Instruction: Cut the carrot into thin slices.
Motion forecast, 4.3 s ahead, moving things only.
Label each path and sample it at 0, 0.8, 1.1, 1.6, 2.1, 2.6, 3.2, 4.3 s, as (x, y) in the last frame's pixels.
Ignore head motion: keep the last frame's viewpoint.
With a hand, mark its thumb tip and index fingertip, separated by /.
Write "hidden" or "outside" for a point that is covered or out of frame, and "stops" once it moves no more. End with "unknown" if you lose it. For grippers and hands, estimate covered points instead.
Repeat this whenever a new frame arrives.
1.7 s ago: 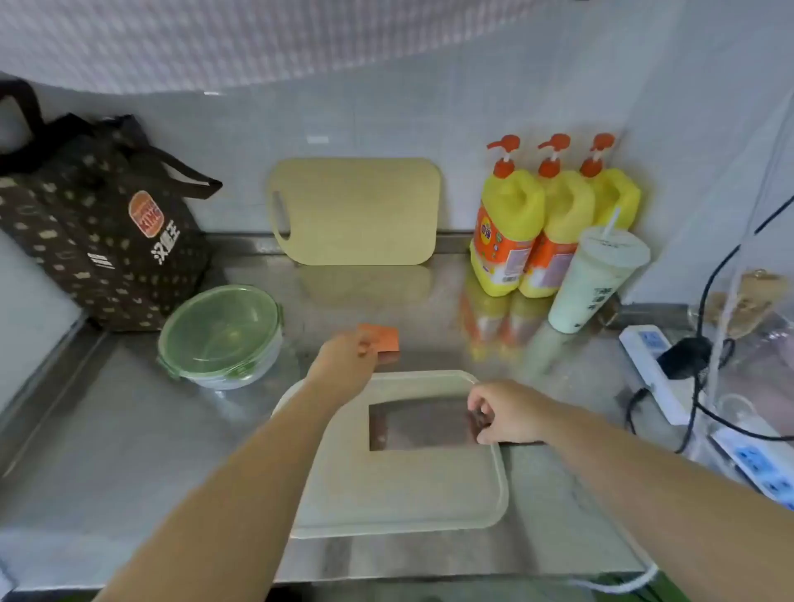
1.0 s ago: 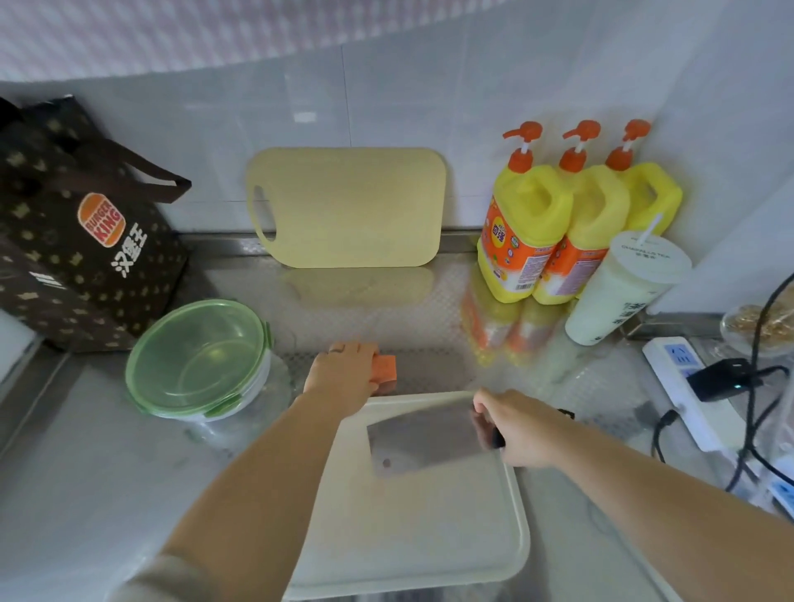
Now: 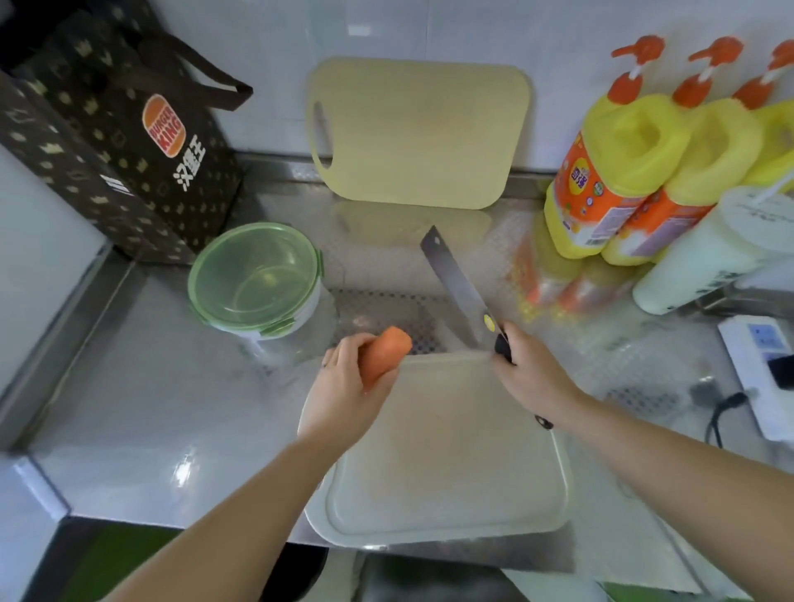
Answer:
cleaver with black handle: (468, 295) (434, 367) (437, 352) (411, 389) (411, 398) (396, 388) (393, 385) (460, 388)
orange carrot piece: (383, 354) (395, 410) (401, 402) (403, 406) (403, 407) (402, 405) (403, 402) (476, 367)
left hand: (393, 368)/(371, 337) (403, 427)/(393, 393) (418, 419)/(393, 384) (392, 394)/(390, 390) (393, 390)/(388, 395) (393, 391)/(389, 398) (389, 393)/(387, 397) (389, 364)/(384, 371)
right hand: (494, 350)/(494, 350) (470, 402)/(483, 412) (470, 379)/(480, 394) (458, 421)/(449, 416) (469, 444)/(444, 418) (460, 436)/(423, 385) (436, 436)/(424, 410) (488, 419)/(480, 397)

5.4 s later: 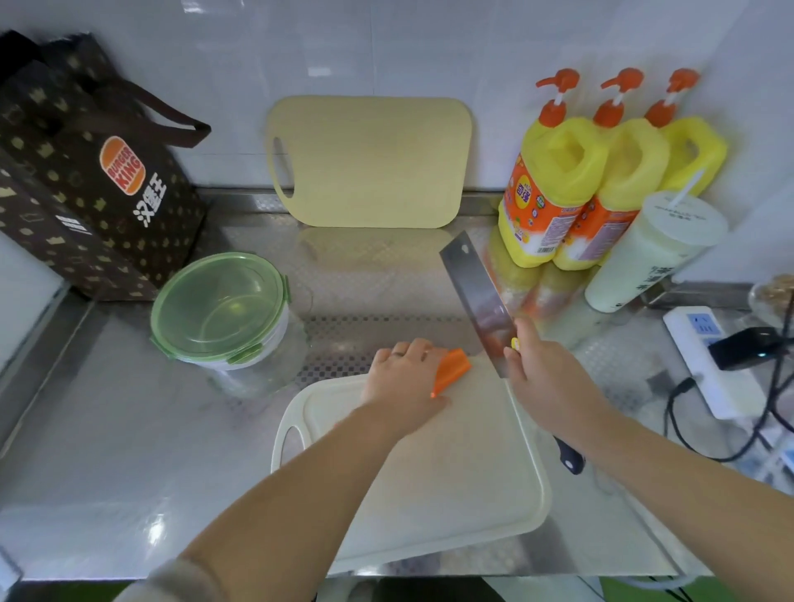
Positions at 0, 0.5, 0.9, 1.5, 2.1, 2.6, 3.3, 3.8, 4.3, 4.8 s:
cleaver with black handle: (484, 310) (492, 321) (494, 332) (467, 378) (457, 374) (446, 382) (435, 395) (436, 398) (435, 380) (432, 398)
orange carrot piece: (449, 371) (455, 402) (453, 418) (422, 403) (400, 394) (420, 412) stops
left hand: (447, 387)/(445, 339) (446, 396)/(441, 385) (444, 416)/(456, 362) (413, 418)/(400, 397) (410, 408)/(394, 388) (425, 424)/(414, 393) (422, 426)/(418, 406) (420, 430)/(417, 408) (421, 426)/(416, 397) (419, 428)/(413, 401)
right hand: (508, 344)/(506, 324) (516, 355)/(516, 343) (520, 364)/(518, 351) (492, 400)/(486, 384) (488, 402)/(485, 399) (479, 409)/(471, 400) (488, 432)/(460, 398) (482, 430)/(455, 396) (475, 411)/(459, 397) (490, 430)/(458, 401)

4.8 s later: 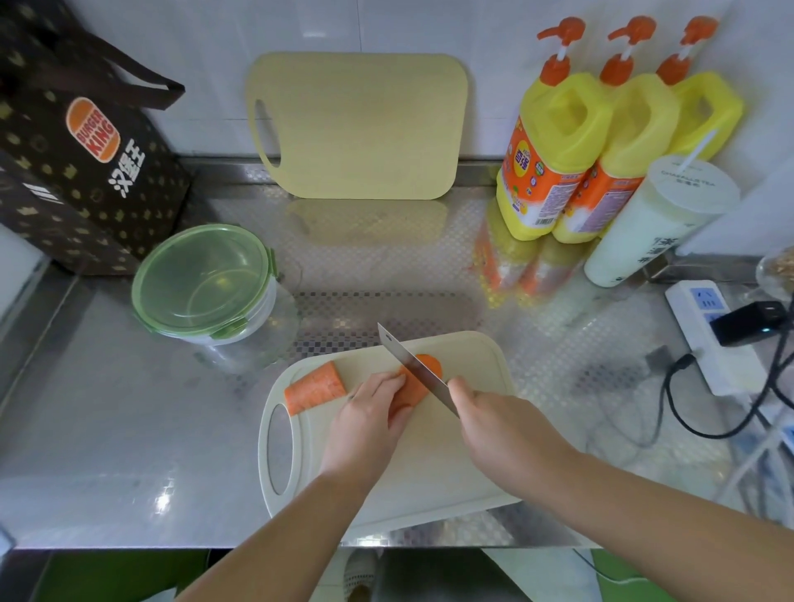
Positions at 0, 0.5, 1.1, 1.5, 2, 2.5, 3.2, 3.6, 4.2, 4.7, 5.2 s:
right hand: (482, 405)/(450, 376) (481, 406)/(445, 367) (477, 406)/(442, 367) (470, 409)/(436, 359) (474, 408)/(446, 374) (470, 408)/(434, 356) (467, 403)/(444, 374) (472, 409)/(440, 375) (464, 414)/(433, 371) (470, 404)/(450, 381) (471, 416)/(436, 377)

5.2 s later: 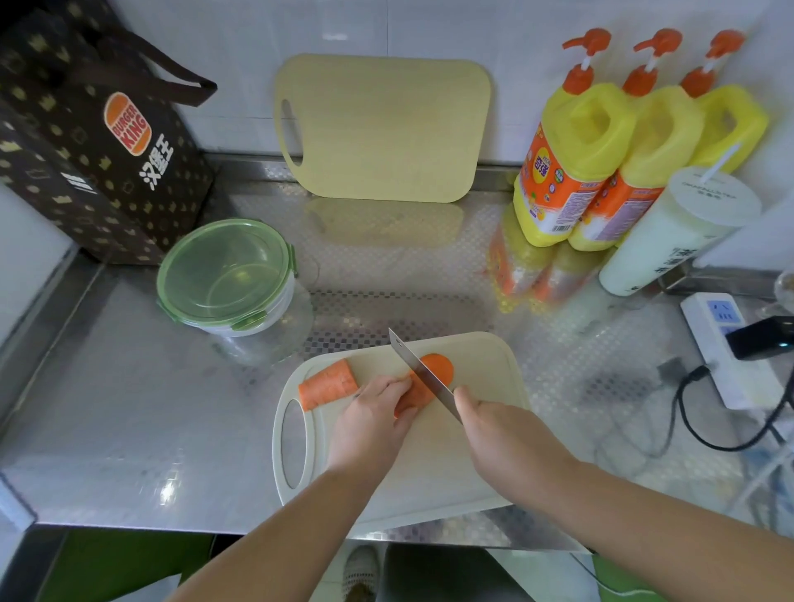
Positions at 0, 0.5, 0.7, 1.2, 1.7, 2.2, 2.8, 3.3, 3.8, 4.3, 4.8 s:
right hand: (483, 416)/(450, 376) (473, 413)/(456, 393) (475, 404)/(462, 380) (479, 416)/(450, 369) (474, 421)/(445, 380) (477, 406)/(458, 376) (472, 421)/(442, 377) (474, 407)/(457, 383) (470, 426)/(446, 379) (469, 427)/(447, 380) (463, 422)/(441, 383)

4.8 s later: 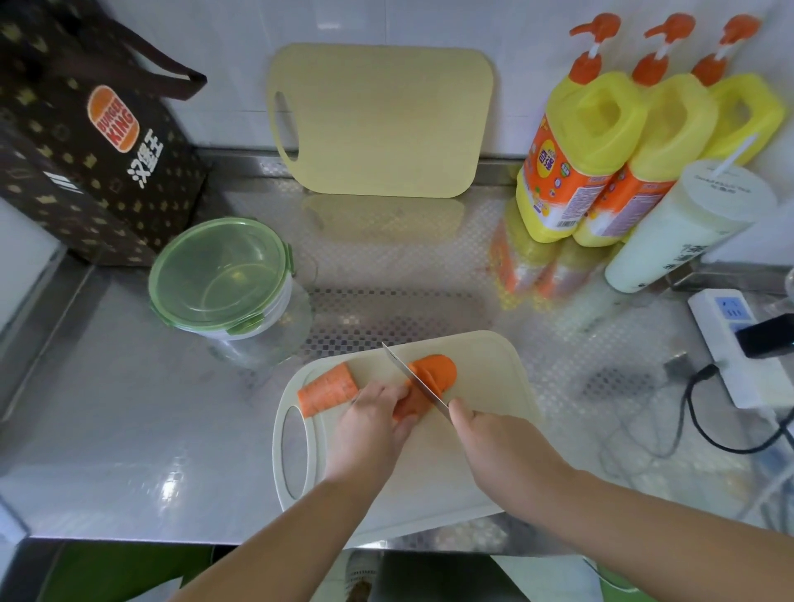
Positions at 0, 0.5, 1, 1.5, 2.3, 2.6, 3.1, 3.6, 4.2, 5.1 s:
cleaver with black handle: (421, 384) (424, 370) (452, 373) (454, 361) (424, 308) (431, 309) (426, 334) (425, 384) (414, 381) (420, 387)
thin carrot slice: hidden hidden (382, 358) (384, 354) (412, 375) hidden hidden hidden hidden hidden
left hand: (412, 406)/(411, 386) (415, 406)/(412, 386) (409, 389)/(405, 374) (371, 348)/(379, 337) (387, 379)/(402, 374) (427, 365)/(434, 370) (421, 395)/(409, 373) (413, 404)/(403, 393) stops
right hand: (469, 427)/(445, 386) (472, 408)/(454, 379) (487, 411)/(477, 392) (481, 395)/(478, 391) (437, 382)/(452, 309) (441, 379)/(454, 308) (468, 374)/(458, 367) (475, 424)/(448, 372) (464, 429)/(439, 378) (467, 445)/(450, 397)

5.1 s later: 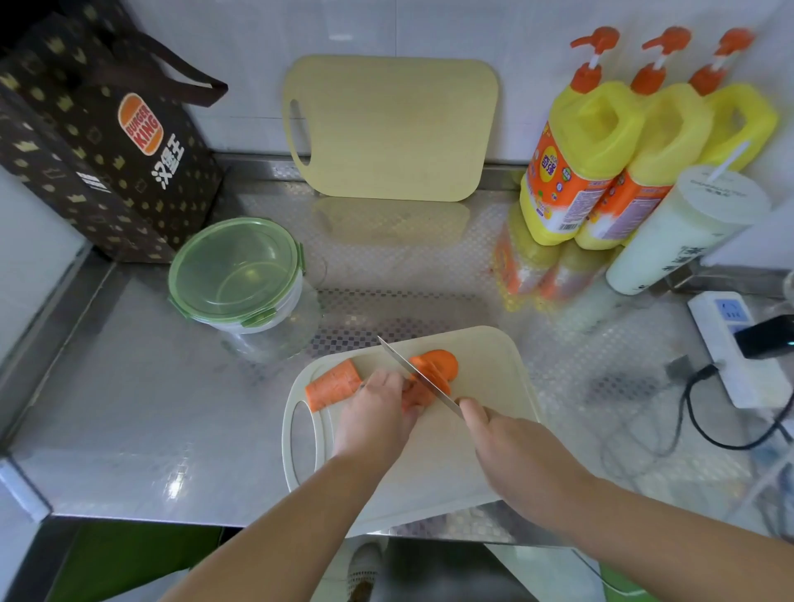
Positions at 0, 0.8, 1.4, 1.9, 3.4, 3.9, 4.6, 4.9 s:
cleaver with black handle: (423, 379) (415, 379) (432, 378) (422, 378) (417, 378) (407, 371) stops
right hand: (468, 434)/(452, 389) (463, 422)/(430, 380) (470, 416)/(440, 394) (467, 416)/(451, 407) (469, 413)/(449, 398) (467, 413)/(441, 389) (460, 412)/(443, 399) (462, 415)/(441, 396)

